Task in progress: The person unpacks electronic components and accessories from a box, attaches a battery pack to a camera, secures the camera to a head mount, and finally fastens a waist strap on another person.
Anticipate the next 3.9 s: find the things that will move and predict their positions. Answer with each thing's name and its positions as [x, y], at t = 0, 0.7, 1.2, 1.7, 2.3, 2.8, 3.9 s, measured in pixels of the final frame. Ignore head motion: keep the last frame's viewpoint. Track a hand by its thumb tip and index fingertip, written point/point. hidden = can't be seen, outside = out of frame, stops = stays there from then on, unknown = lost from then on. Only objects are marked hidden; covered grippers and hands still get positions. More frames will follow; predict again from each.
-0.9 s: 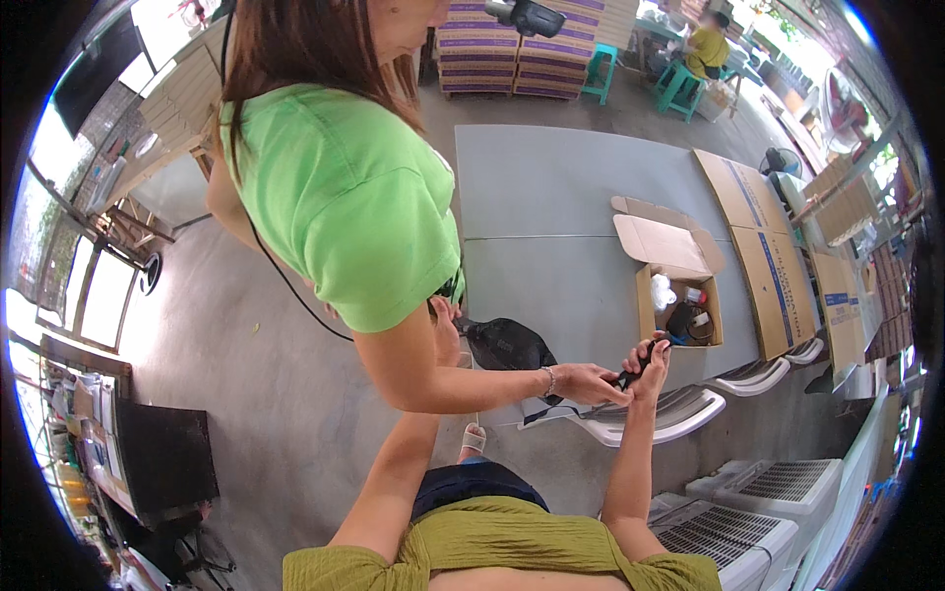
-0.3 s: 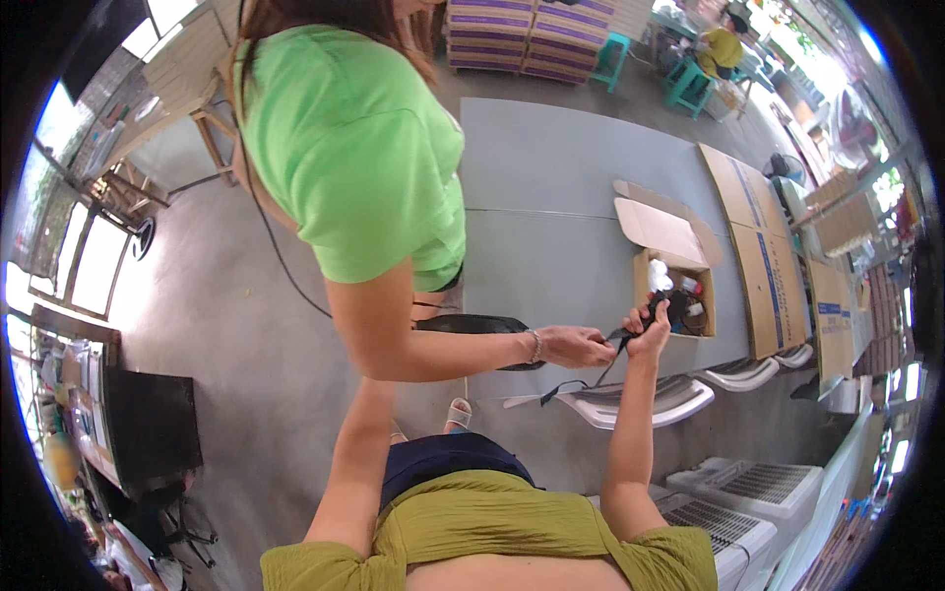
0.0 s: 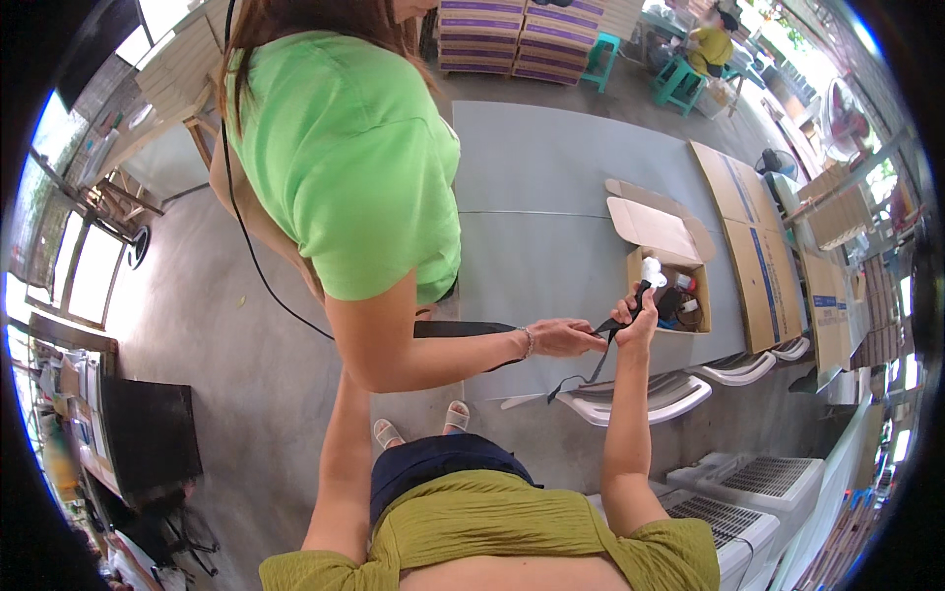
black waist bag with strap: [461, 329] [364, 329] [400, 330] [390, 317] [388, 301] [376, 297] [394, 268]
left hand: [342, 282]/[361, 289] [280, 246]/[295, 256] [296, 224]/[305, 220] [337, 203]/[345, 194] [348, 173]/[350, 164] [325, 191]/[328, 176] [238, 294]/[247, 292]
right hand: [655, 286]/[638, 284] [611, 245]/[592, 249] [586, 226]/[569, 230] [603, 254]/[589, 258] [603, 232]/[593, 236] [598, 223]/[591, 227] [375, 336]/[381, 332]

